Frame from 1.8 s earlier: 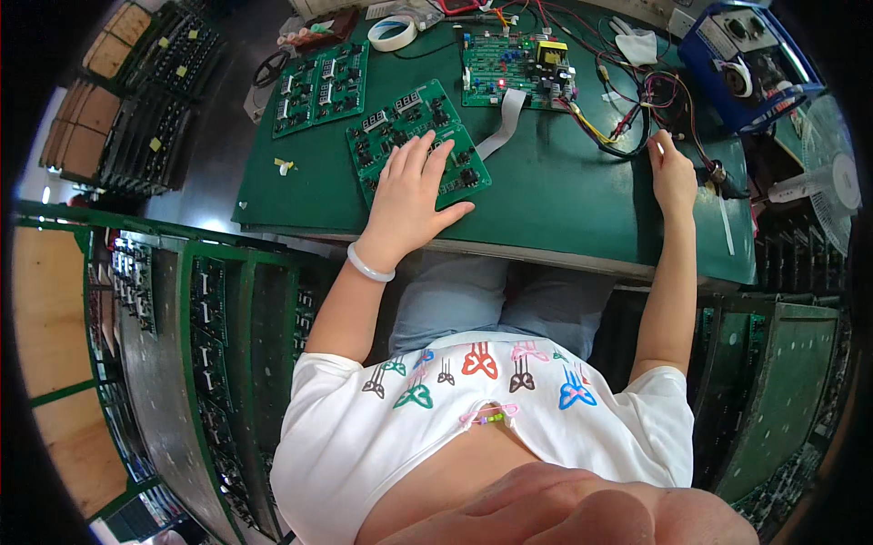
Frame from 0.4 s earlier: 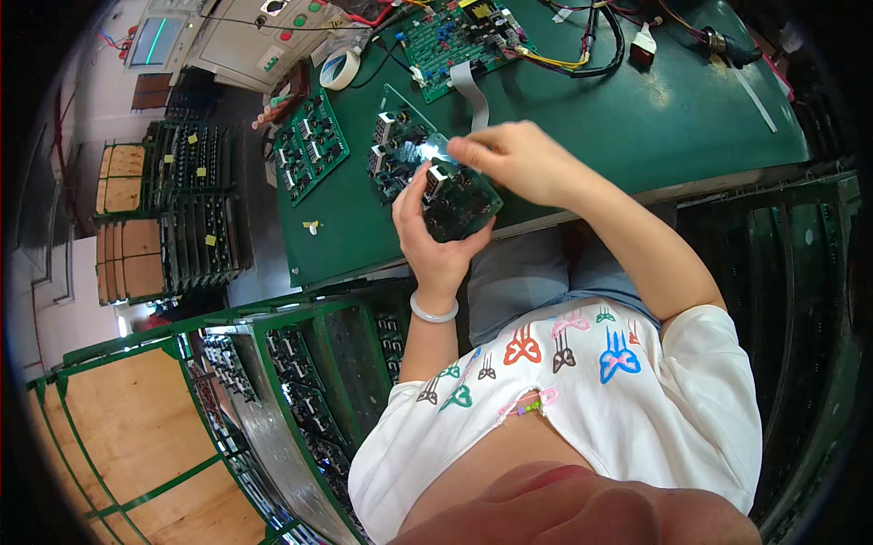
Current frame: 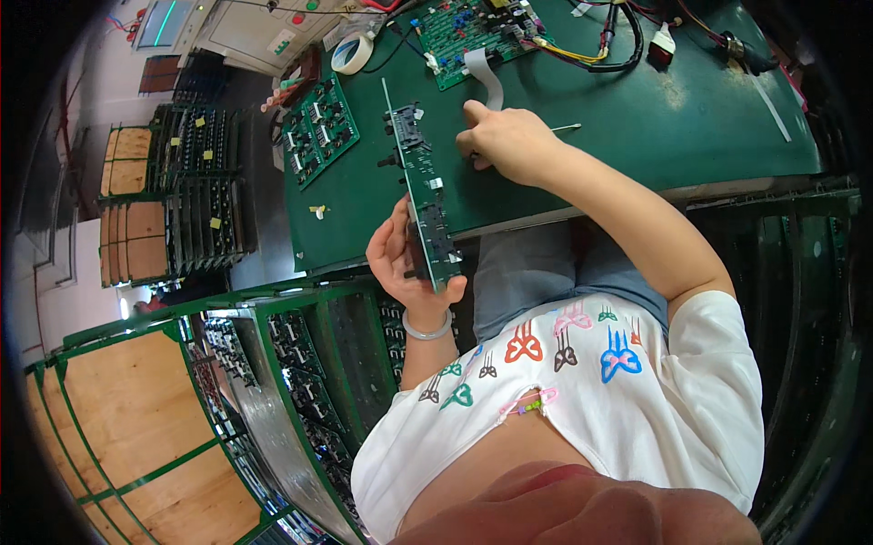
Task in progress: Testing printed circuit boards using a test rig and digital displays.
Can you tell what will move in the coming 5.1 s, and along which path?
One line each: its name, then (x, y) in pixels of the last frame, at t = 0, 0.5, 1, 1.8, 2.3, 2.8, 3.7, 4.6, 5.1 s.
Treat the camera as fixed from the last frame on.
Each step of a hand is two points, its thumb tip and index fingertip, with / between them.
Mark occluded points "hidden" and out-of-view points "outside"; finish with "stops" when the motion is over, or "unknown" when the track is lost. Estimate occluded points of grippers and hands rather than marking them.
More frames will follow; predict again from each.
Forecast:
green circuit board panel with digital displays: (420, 188) (444, 184) (414, 155) (423, 122) (404, 124) (431, 149) (416, 167) stops
gray ribbon cable: (491, 84) (469, 117) (475, 117) (483, 58) (480, 93) stops
small orange-handled screwdriver: (557, 129) (494, 89) (492, 98) (492, 93) (599, 40) (616, 123) (620, 260) (620, 262) (609, 258)
red and white wired rocker switch: (662, 52) (662, 52) (662, 52) (662, 52) (660, 52) (658, 52) (640, 53) stops
left hand: (470, 278)/(382, 219) (504, 284)/(414, 220) (499, 223)/(417, 180) (512, 181)/(463, 143) (466, 184)/(441, 137) (495, 200)/(461, 148) (542, 285)/(546, 263) (555, 275)/(554, 255) (552, 283)/(548, 255)
right hand: (481, 160)/(472, 148) (457, 115)/(455, 93) (456, 137)/(466, 126) (454, 134)/(484, 117) (575, 46)/(596, 35) (646, 65)/(664, 42) (552, 278)/(537, 253) (550, 287)/(532, 237) (556, 280)/(527, 243)

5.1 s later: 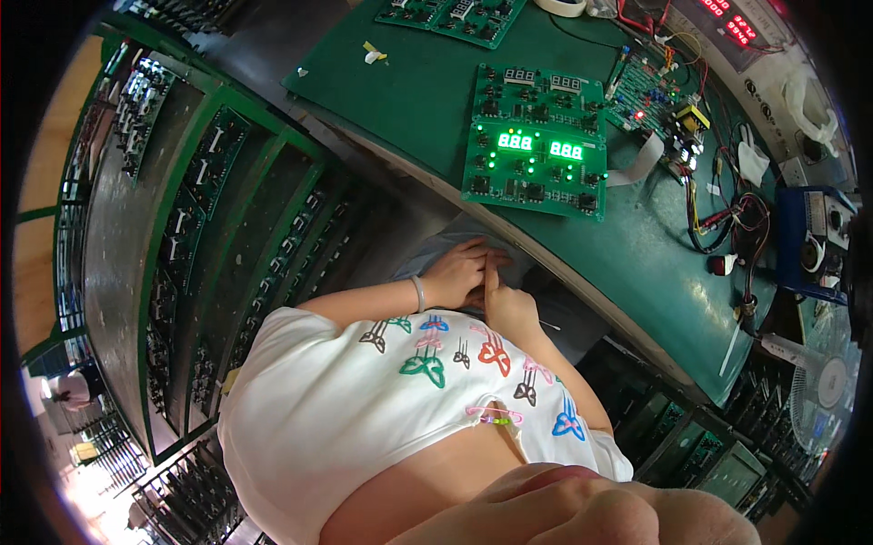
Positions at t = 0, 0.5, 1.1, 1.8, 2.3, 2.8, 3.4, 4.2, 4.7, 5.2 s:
small orange-handled screwdriver: (547, 324) (546, 325) (542, 322) (543, 321) (542, 321) (542, 322) (542, 322) (541, 323) (542, 322) (584, 281)
right hand: (489, 301)/(497, 255) (489, 301)/(496, 259) (483, 301)/(493, 255) (479, 300)/(493, 254) (480, 301)/(493, 253) (480, 302)/(492, 254) (482, 301)/(493, 253) (481, 301)/(492, 254) (477, 303)/(493, 253) (557, 280)/(552, 251)

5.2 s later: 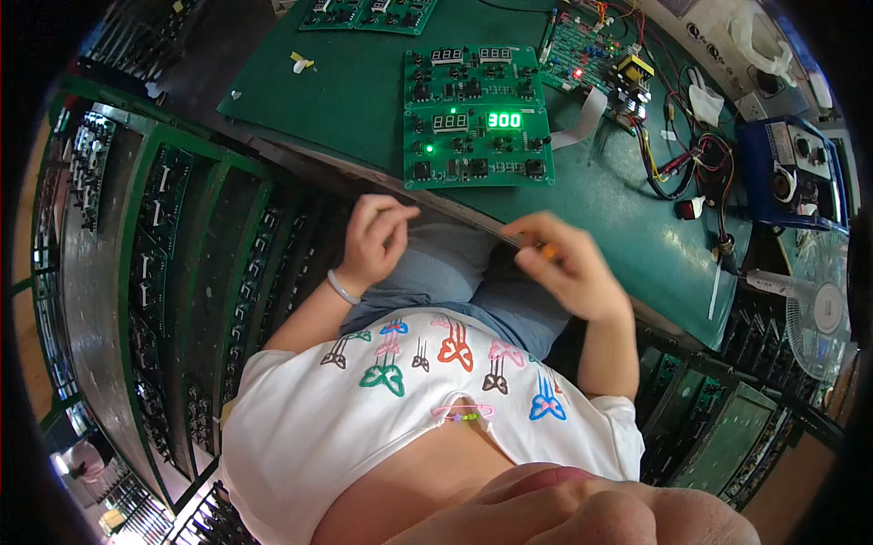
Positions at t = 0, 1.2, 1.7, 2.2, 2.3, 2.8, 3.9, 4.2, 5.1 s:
small orange-handled screwdriver: (548, 252) (554, 153) (558, 151) (560, 156) (561, 156) (560, 156) (553, 153) (554, 150) (566, 159)
left hand: (404, 227)/(414, 215) (410, 180)/(411, 131) (410, 176)/(417, 141) (411, 179)/(413, 134) (412, 178)/(412, 129) (410, 177)/(407, 133) (408, 183)/(404, 149) stops
right hand: (519, 255)/(510, 226) (531, 153)/(538, 156) (535, 145)/(539, 150) (538, 155)/(539, 153) (537, 156)/(539, 152) (536, 159)/(538, 150) (531, 154)/(534, 154) (532, 151)/(533, 149) (548, 159)/(551, 149)

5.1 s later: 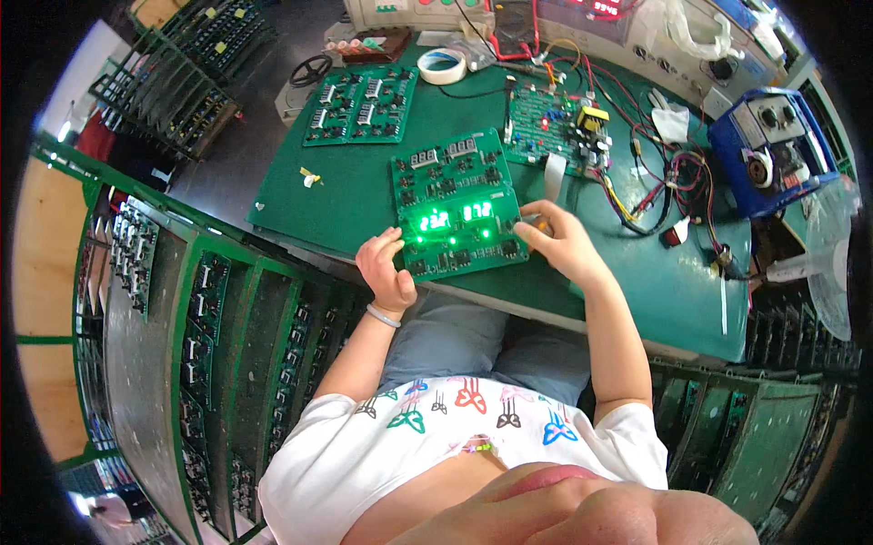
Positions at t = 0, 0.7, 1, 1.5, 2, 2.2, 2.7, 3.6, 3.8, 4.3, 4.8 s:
green circuit board panel with digital displays: (456, 204) (471, 203) (464, 196) (472, 198) (445, 201) (438, 223) (475, 252) (496, 247) (507, 252) stops
gray ribbon cable: (554, 177) (554, 177) (554, 177) (554, 194) (538, 189) (536, 178) (531, 207) (548, 183) (545, 188) stops
small orange-handled screwdriver: (539, 223) hidden hidden hidden hidden (571, 252) (575, 196) (587, 200) (586, 194) stops
left hand: (408, 271)/(399, 243) (460, 237)/(455, 206) (477, 261)/(483, 201) (475, 273)/(482, 208) (463, 273)/(446, 201) (455, 314)/(417, 220) (484, 347)/(468, 261) (511, 336)/(495, 256) (508, 338)/(497, 262) (512, 339)/(500, 265) (516, 338)/(504, 264)
right hand: (521, 229)/(525, 218) (666, 220)/(669, 218) (589, 228)/(589, 226) (501, 234)/(504, 244) (519, 223)/(516, 203) (499, 240)/(490, 223) (537, 198)/(545, 181) (563, 182)/(560, 150) (561, 188)/(543, 134) (569, 195)/(542, 144) (562, 212)/(546, 148)

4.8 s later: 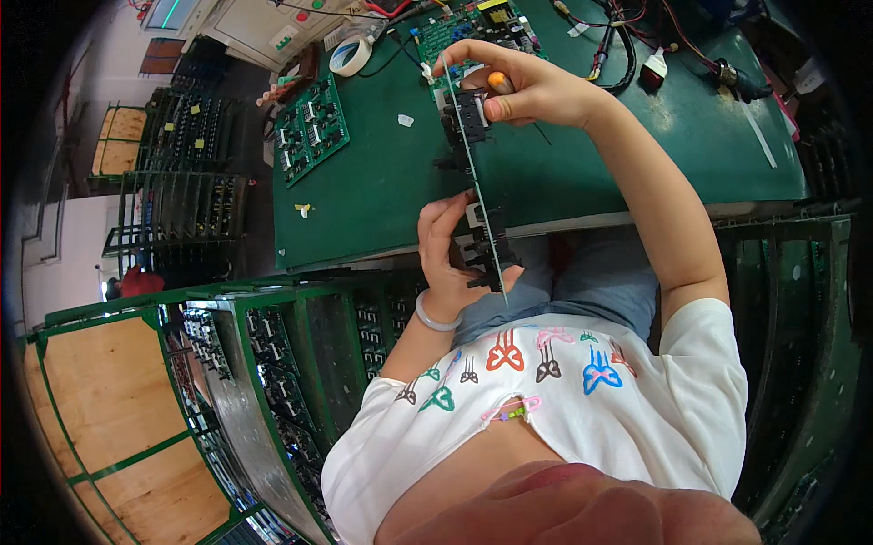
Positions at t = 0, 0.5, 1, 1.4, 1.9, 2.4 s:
green circuit board panel with digital displays: (475, 180) (431, 170) (430, 181) (434, 188) (436, 193) (437, 195)
gray ribbon cable: (483, 105) (465, 95) stops
small orange-handled screwdriver: (501, 84) (596, 60) (668, 68) (544, 100) (477, 144) (479, 145)
red and white wired rocker switch: (652, 72) (655, 73) (657, 73) (635, 77) stops
left hand: (522, 264)/(464, 198) (468, 256)/(440, 182) (484, 247)/(442, 185) (375, 203)/(370, 196) (397, 205)/(386, 201) (395, 203)/(386, 201)
right hand: (479, 120)/(437, 71) (601, 53)/(607, 46) (650, 82)/(655, 54) (520, 119)/(520, 93) (451, 155)/(452, 145) (453, 152)/(453, 142)

